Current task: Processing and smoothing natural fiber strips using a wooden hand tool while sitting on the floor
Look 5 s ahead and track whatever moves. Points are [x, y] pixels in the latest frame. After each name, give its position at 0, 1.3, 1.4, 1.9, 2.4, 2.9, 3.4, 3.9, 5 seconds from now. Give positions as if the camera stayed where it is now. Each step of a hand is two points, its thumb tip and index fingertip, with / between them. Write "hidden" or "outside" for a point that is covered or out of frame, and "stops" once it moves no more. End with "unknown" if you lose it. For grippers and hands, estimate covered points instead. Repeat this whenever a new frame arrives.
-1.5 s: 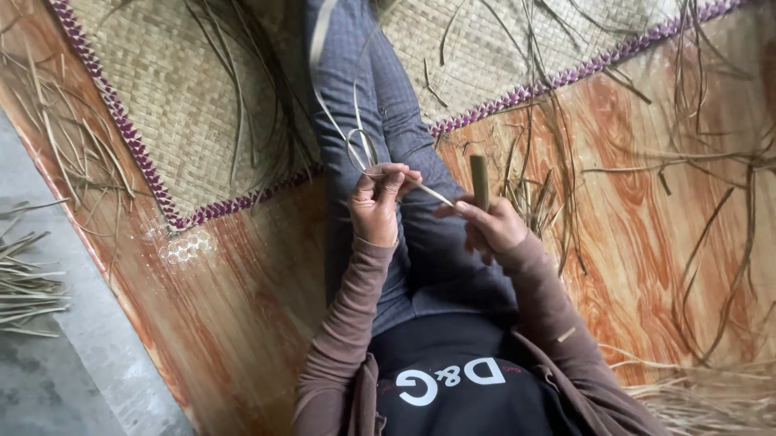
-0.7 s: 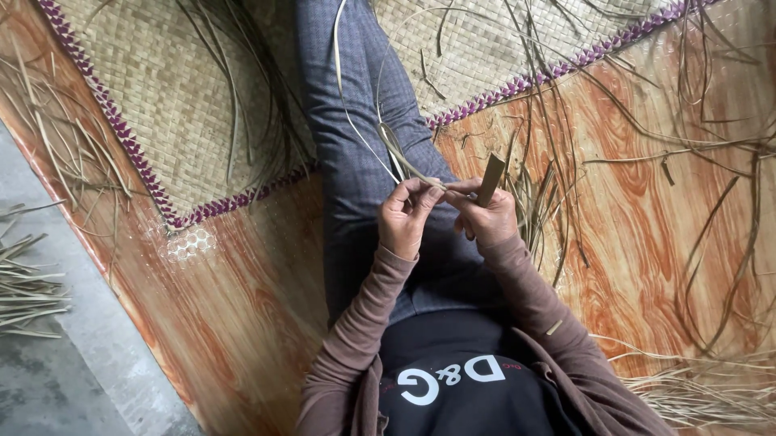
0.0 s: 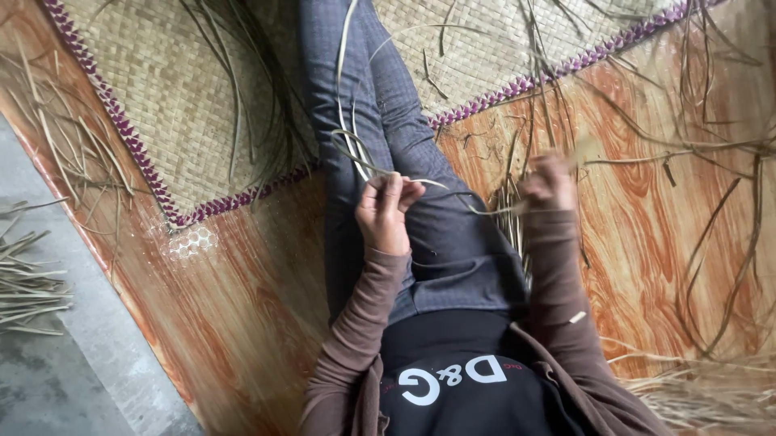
flat wooden hand tool: [570, 160] [513, 165] [531, 159] [596, 164] [522, 174] [392, 189] [393, 199] [416, 190] [385, 166]
bunch of pale fiber strips: [359, 155] [346, 149] [343, 148] [343, 147] [394, 155] [386, 160] [400, 172] [416, 134] [397, 201]
left hand: [397, 176]/[399, 178] [366, 172]/[369, 173] [362, 172]/[365, 173] [370, 172]/[377, 171] [397, 193]/[385, 167] [394, 214]/[377, 188] [388, 217]/[387, 213] [399, 212]/[393, 222] [386, 238]/[379, 241]
right hand: [539, 158]/[545, 161] [501, 187]/[495, 178] [517, 185]/[513, 173] [572, 171]/[582, 174] [505, 167]/[497, 169] [390, 212]/[400, 189] [417, 214]/[414, 201] [400, 206]/[410, 205] [375, 175]/[379, 166]

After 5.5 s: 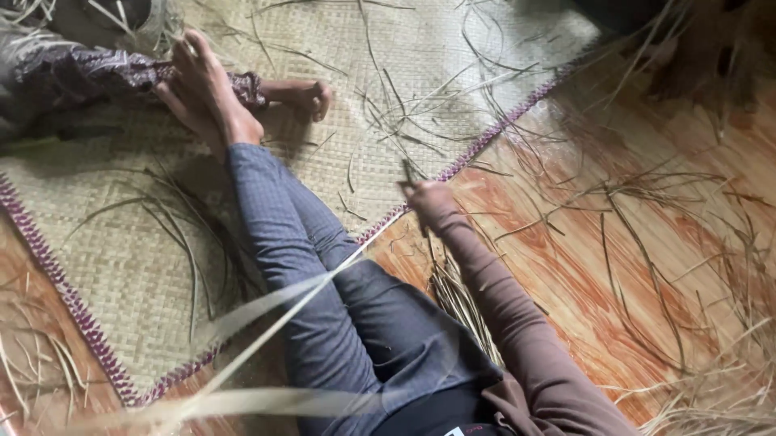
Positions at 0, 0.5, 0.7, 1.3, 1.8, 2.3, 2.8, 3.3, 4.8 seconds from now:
flat wooden hand tool: [415, 197] [349, 275] [342, 285] [391, 231] [366, 254] [370, 247] [404, 228] [423, 245] hidden
bunch of pale fiber strips: [273, 327] [290, 282] [283, 311] [287, 316] [297, 304] [304, 298] [279, 341] [218, 307] hidden
left hand: [219, 63]/[205, 56] [351, 310]/[346, 297] [347, 315]/[343, 310] [277, 369]/[288, 367] [350, 285]/[348, 288] [359, 304]/[365, 319] [270, 394]/[275, 377] [191, 318]/[190, 292] [291, 219]/[295, 215]
right hand: [396, 187]/[408, 202] [342, 280]/[344, 280] [328, 291]/[330, 281] [378, 223]/[378, 225] [360, 265]/[374, 270] [359, 253]/[376, 260] [391, 216]/[403, 228] [414, 234]/[412, 247] unknown

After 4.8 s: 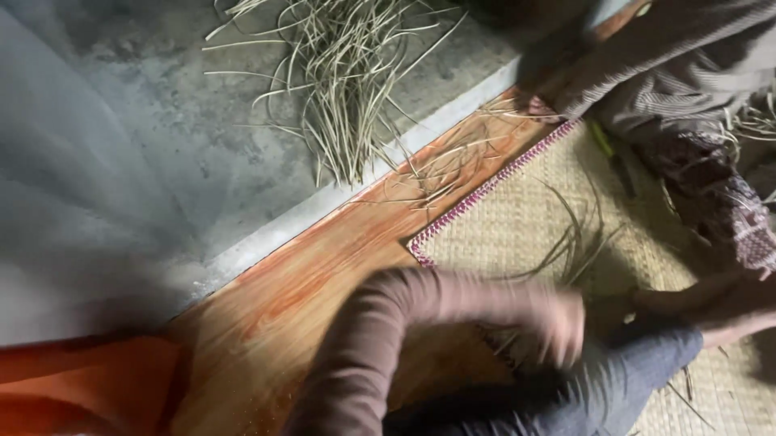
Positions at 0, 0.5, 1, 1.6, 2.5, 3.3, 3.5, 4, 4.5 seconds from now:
left hand: [573, 330]/[571, 331] [331, 163]/[332, 166] [330, 164]/[324, 155] [523, 354]/[525, 353] [556, 375]/[559, 375] outside outside outside outside

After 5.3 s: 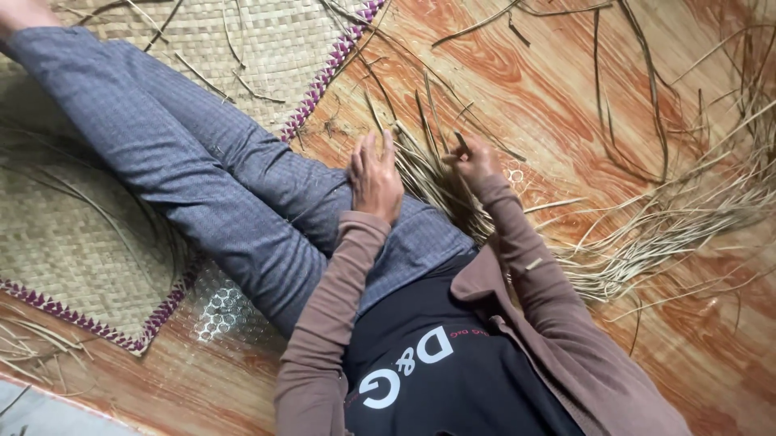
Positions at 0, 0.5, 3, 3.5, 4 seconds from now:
flat wooden hand tool: [464, 148] [454, 170] [447, 211] [515, 188] [476, 131]
left hand: [387, 165]/[389, 131] [409, 159]/[414, 164] [407, 236]/[405, 236] unknown
right hand: [440, 160]/[452, 152] [430, 189]/[430, 175] [441, 229]/[433, 216] [499, 200]/[493, 197] [464, 134]/[468, 124]

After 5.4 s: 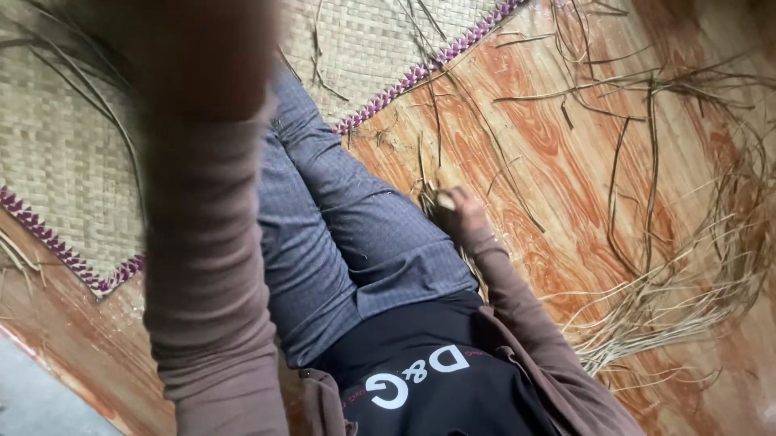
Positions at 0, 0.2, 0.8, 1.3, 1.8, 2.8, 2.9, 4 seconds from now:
flat wooden hand tool: [445, 201] [455, 161] [442, 133] [470, 153] [464, 164] [363, 136] [362, 140] [355, 125]
bunch of thin tan fiber strips: hidden hidden [335, 75] [335, 75] [345, 78] [304, 84] [300, 79] [288, 17]
left hand: [347, 34]/[337, 20] [326, 28]/[319, 4] [336, 112]/[332, 98] [336, 110]/[331, 92] [347, 113]/[341, 101] [329, 110]/[328, 104] [326, 108]/[328, 100] [345, 110]/[344, 114]
right hand: [432, 201]/[437, 187] [443, 165]/[450, 151] [440, 140]/[434, 126] [463, 157]/[457, 152] [454, 169]/[458, 169] [340, 140]/[335, 142] [337, 125]/[337, 133] [351, 141]/[346, 137]

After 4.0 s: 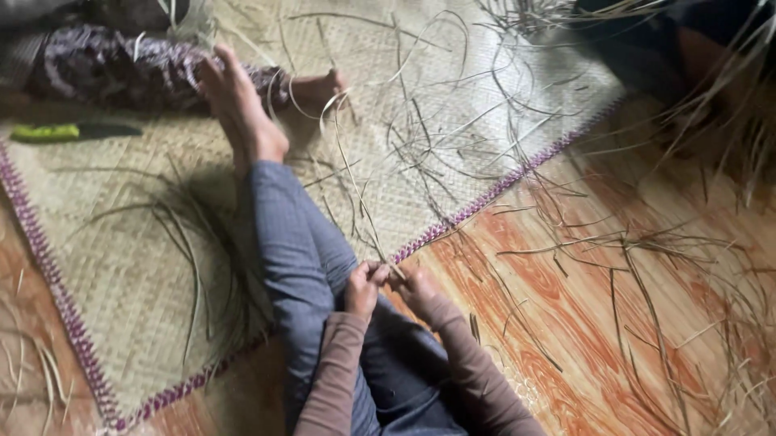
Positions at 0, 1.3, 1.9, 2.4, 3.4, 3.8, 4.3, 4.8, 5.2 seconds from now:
flat wooden hand tool: [400, 275] [398, 282] [504, 253] [413, 290] [418, 294] [423, 297] stops
bunch of thin tan fiber strips: [361, 206] [378, 237] [533, 216] [378, 254] [393, 250] [442, 256] [411, 261] [415, 238] [445, 245]
left hand: [390, 265]/[389, 268] [390, 266]/[392, 272] [364, 277]/[363, 281] [384, 286]/[384, 288] [390, 284]/[387, 288] [400, 291]/[394, 288] [404, 304]/[396, 294] [399, 296]/[397, 292] [393, 290]/[394, 292]
right hand: [396, 287]/[393, 283] [387, 279]/[390, 283] [473, 244]/[470, 241] [389, 295]/[394, 296] [392, 297]/[395, 292] [402, 288]/[401, 289] [405, 288]/[407, 290] [404, 286]/[407, 291] [405, 287]/[403, 286]

